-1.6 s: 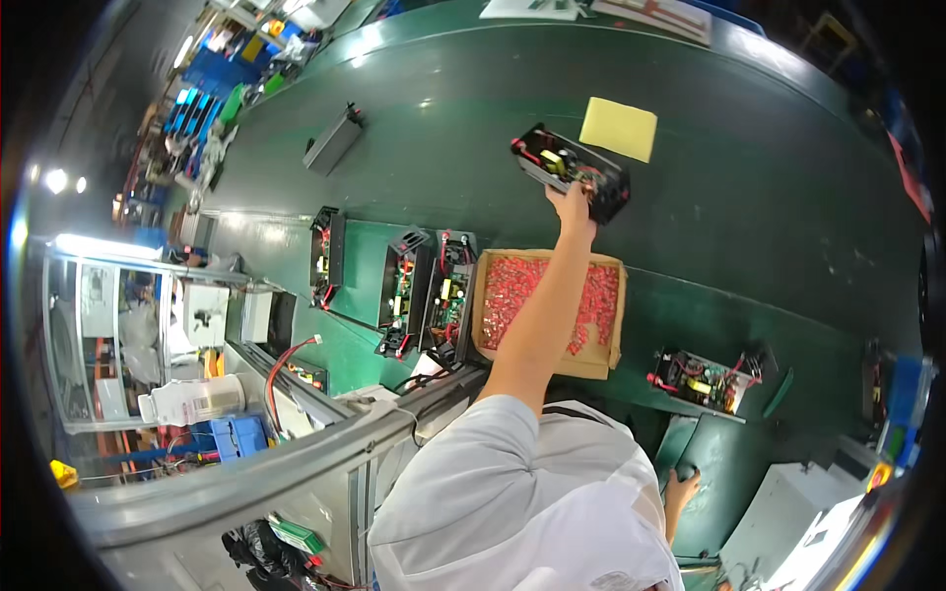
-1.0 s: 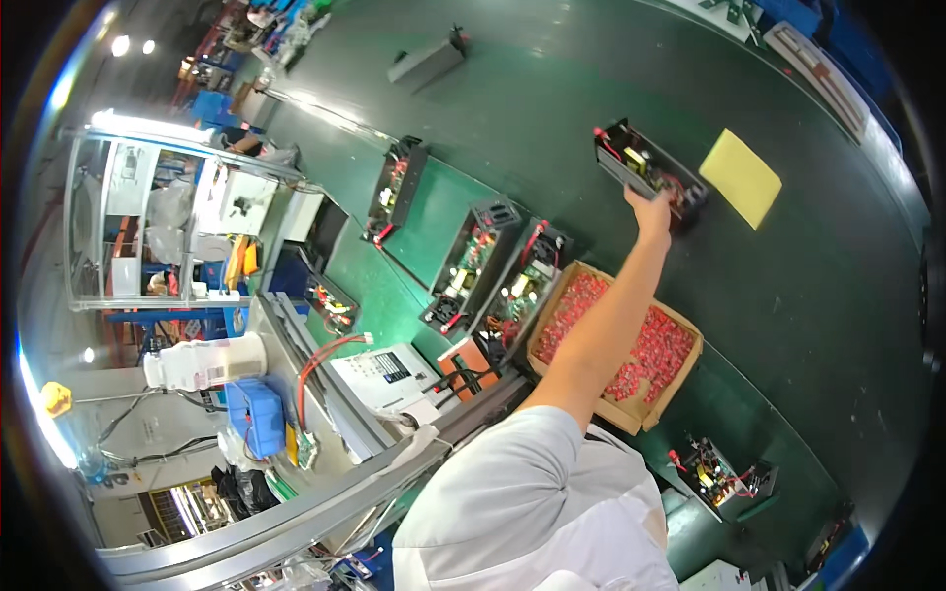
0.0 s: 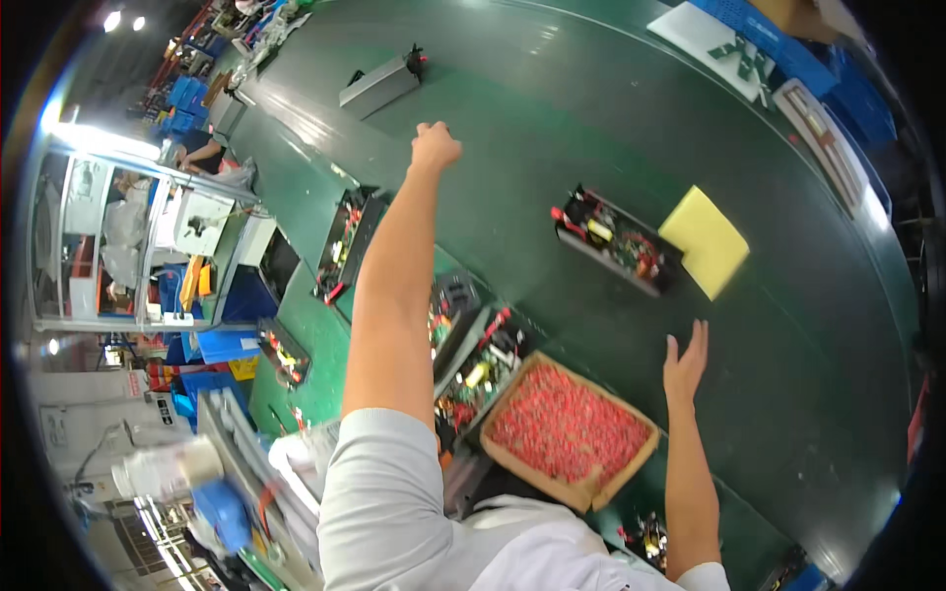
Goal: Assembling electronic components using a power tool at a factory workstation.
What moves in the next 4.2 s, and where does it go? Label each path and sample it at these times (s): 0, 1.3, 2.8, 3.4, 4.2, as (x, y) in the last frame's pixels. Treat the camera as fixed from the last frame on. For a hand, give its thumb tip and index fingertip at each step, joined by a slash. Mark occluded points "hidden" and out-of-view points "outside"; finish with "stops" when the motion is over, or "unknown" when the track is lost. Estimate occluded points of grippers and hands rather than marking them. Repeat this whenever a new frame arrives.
black open inverter chassis with fan end panel: (381, 86) (461, 71) outside outside (676, 329)
left hand: (450, 146)/(443, 130) (437, 101)/(446, 77) outside/(704, 572) outside/(699, 575) (652, 344)/(630, 322)
right hand: (674, 338)/(697, 321) (681, 339)/(699, 320) outside outside/(714, 589) (724, 452)/(727, 437)

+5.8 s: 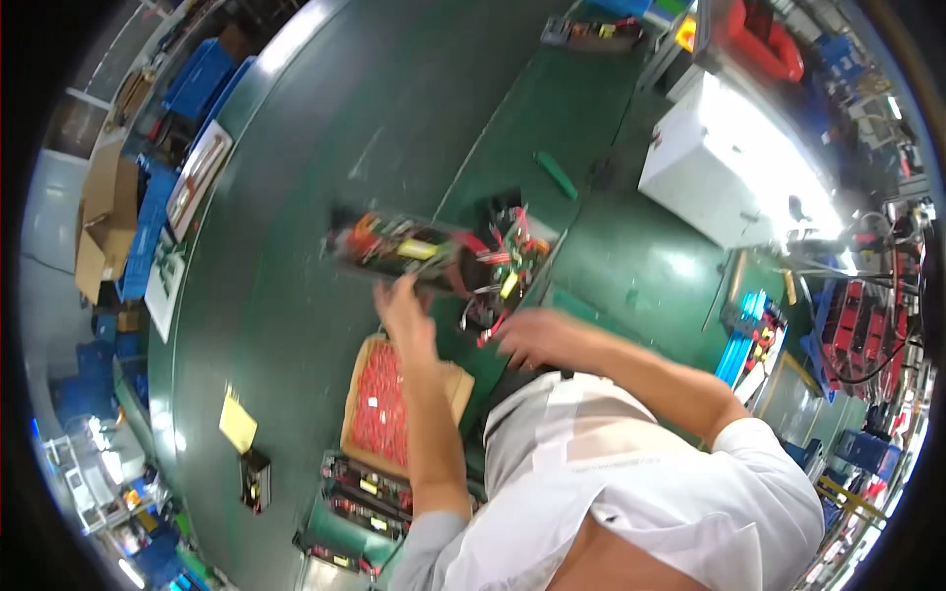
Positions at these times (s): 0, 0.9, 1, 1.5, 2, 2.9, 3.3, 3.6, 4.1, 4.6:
black open inverter chassis with fan end panel: (411, 253) (637, 313) (645, 306) (676, 329) (652, 311) (652, 300) (655, 292) stops
left hand: (409, 278)/(391, 271) (639, 330)/(626, 310) (634, 324)/(625, 305) (667, 341)/(676, 276) (629, 320)/(634, 287) (648, 286)/(648, 244) (646, 274)/(644, 232) (651, 276)/(643, 239) (656, 283)/(652, 248) (661, 278)/(643, 234)
right hand: (509, 347)/(500, 341) (664, 332)/(660, 308) (664, 332)/(661, 304) (681, 326)/(671, 275) (693, 355)/(729, 290) (670, 279)/(670, 258) (669, 267)/(664, 245) (669, 264)/(666, 244) (681, 255)/(676, 252) (669, 267)/(669, 249)

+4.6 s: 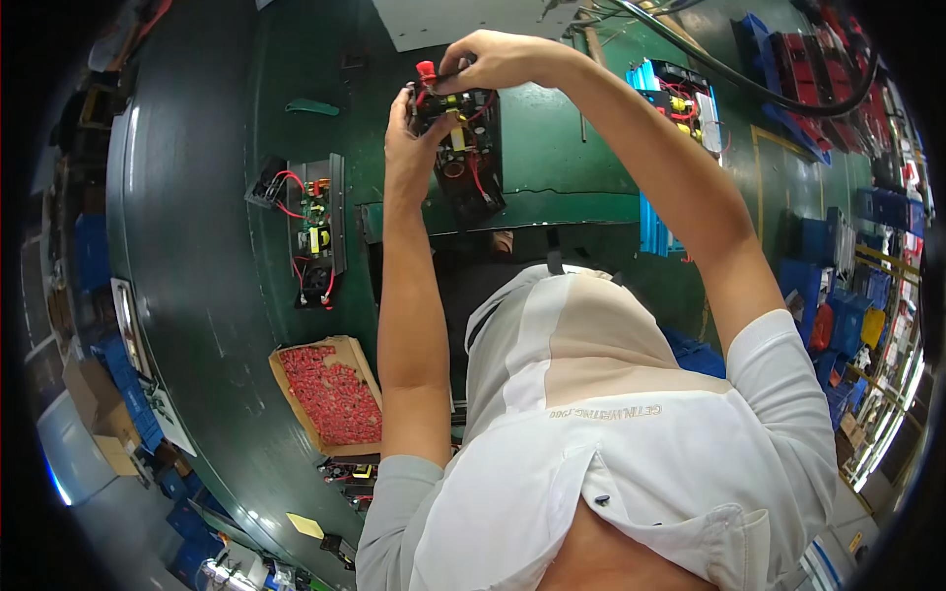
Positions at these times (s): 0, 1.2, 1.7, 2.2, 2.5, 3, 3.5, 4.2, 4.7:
black open inverter chassis with fan end panel: (463, 136) (466, 136) (465, 130) (481, 168) (475, 163) (475, 166) (472, 158) (471, 158) (467, 142)
left hand: (454, 116)/(411, 87) (456, 141)/(426, 94) (464, 195)/(461, 192) (435, 161)/(406, 127) (464, 150)/(443, 116) (460, 139)/(449, 123) (445, 129)/(440, 110) (448, 122)/(447, 119) (409, 111)/(427, 99)
right hand: (431, 101)/(443, 80) (495, 145)/(452, 99) (487, 128)/(448, 83) (512, 203)/(471, 151) (508, 193)/(468, 145) (502, 191)/(468, 140) (502, 178)/(466, 125) (499, 177)/(463, 124) (489, 152)/(462, 104)

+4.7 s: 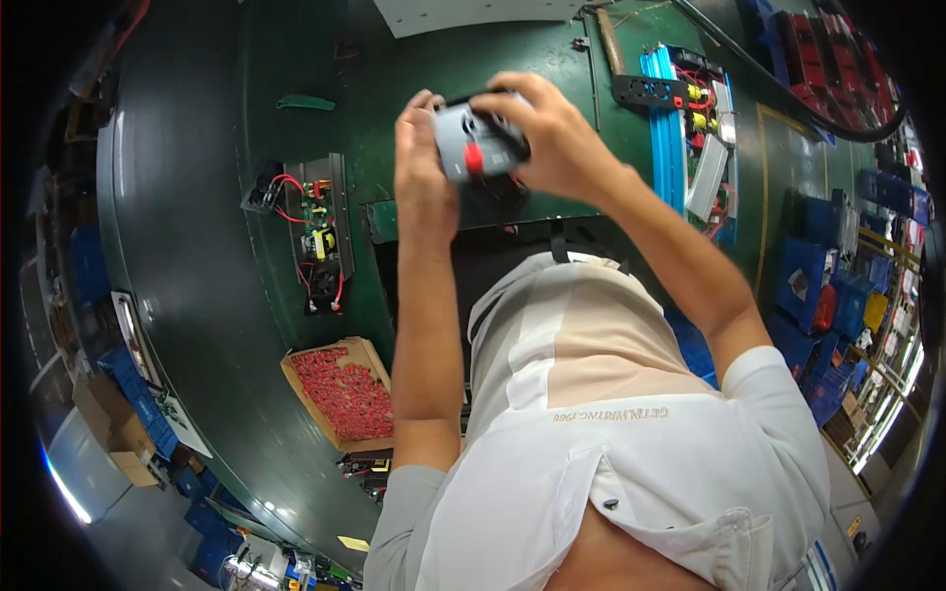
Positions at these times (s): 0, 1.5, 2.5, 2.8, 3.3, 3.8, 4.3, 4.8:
black open inverter chassis with fan end panel: (482, 143) (469, 112) (480, 103) (471, 105) (474, 115) (465, 102) (471, 98) (474, 106)
left hand: (417, 112)/(435, 95) (456, 98)/(413, 66) (465, 115)/(449, 89) (507, 126)/(487, 104) (536, 61)/(512, 54) (523, 66)/(513, 62) (529, 73)/(516, 72) (534, 68)/(526, 64)
right hand: (505, 152)/(476, 102) (457, 67)/(451, 46) (485, 55)/(466, 30) (471, 52)/(461, 25) (446, 48)/(437, 20) (471, 63)/(443, 21) (482, 69)/(466, 39) (483, 59)/(465, 30)

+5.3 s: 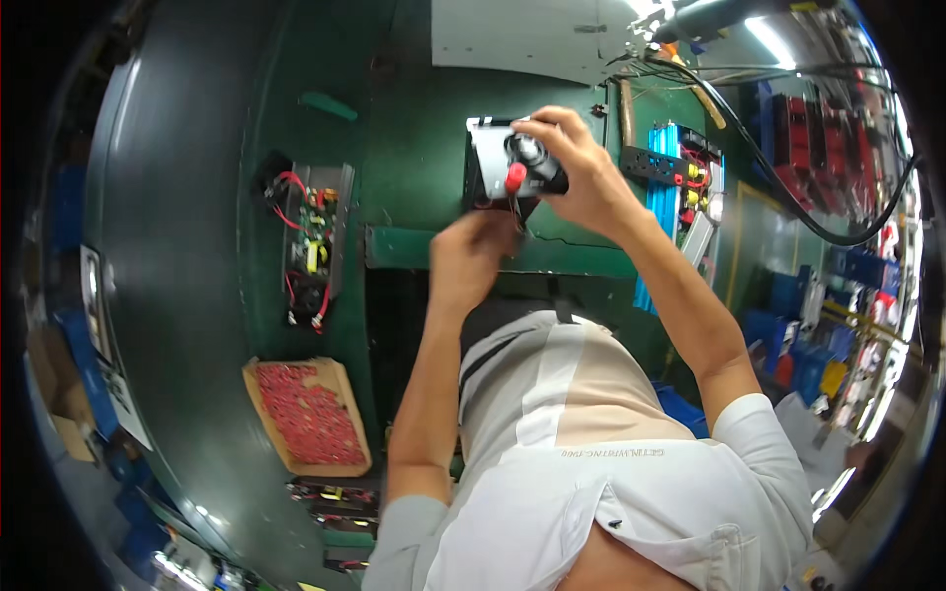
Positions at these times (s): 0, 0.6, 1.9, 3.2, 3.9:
black open inverter chassis with fan end panel: (510, 165) (511, 213) stops
left hand: (504, 214)/(497, 193) (495, 182)/(493, 167) (511, 177)/(502, 179) (511, 191)/(485, 176) (522, 193)/(493, 180)
right hand: (540, 189)/(515, 127) (533, 250)/(519, 186) (523, 248)/(572, 165) (519, 234)/(569, 171) (520, 234)/(562, 180)

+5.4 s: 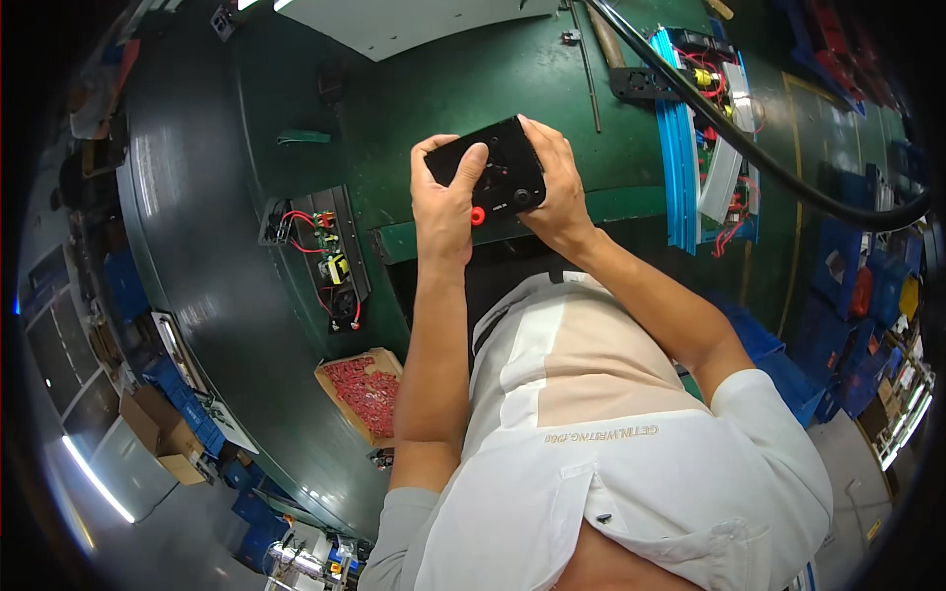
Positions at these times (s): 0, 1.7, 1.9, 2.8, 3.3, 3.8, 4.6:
black open inverter chassis with fan end panel: (486, 171) (465, 139) (469, 139) (465, 139) (488, 179) stops
left hand: (484, 146)/(455, 138) (464, 101)/(441, 107) (465, 103)/(440, 106) (465, 109)/(441, 110) (492, 159)/(458, 144) stops
right hand: (503, 186)/(522, 116) (484, 154)/(501, 85) (492, 153)/(500, 82) (487, 163)/(504, 86) (504, 193)/(527, 122) stops

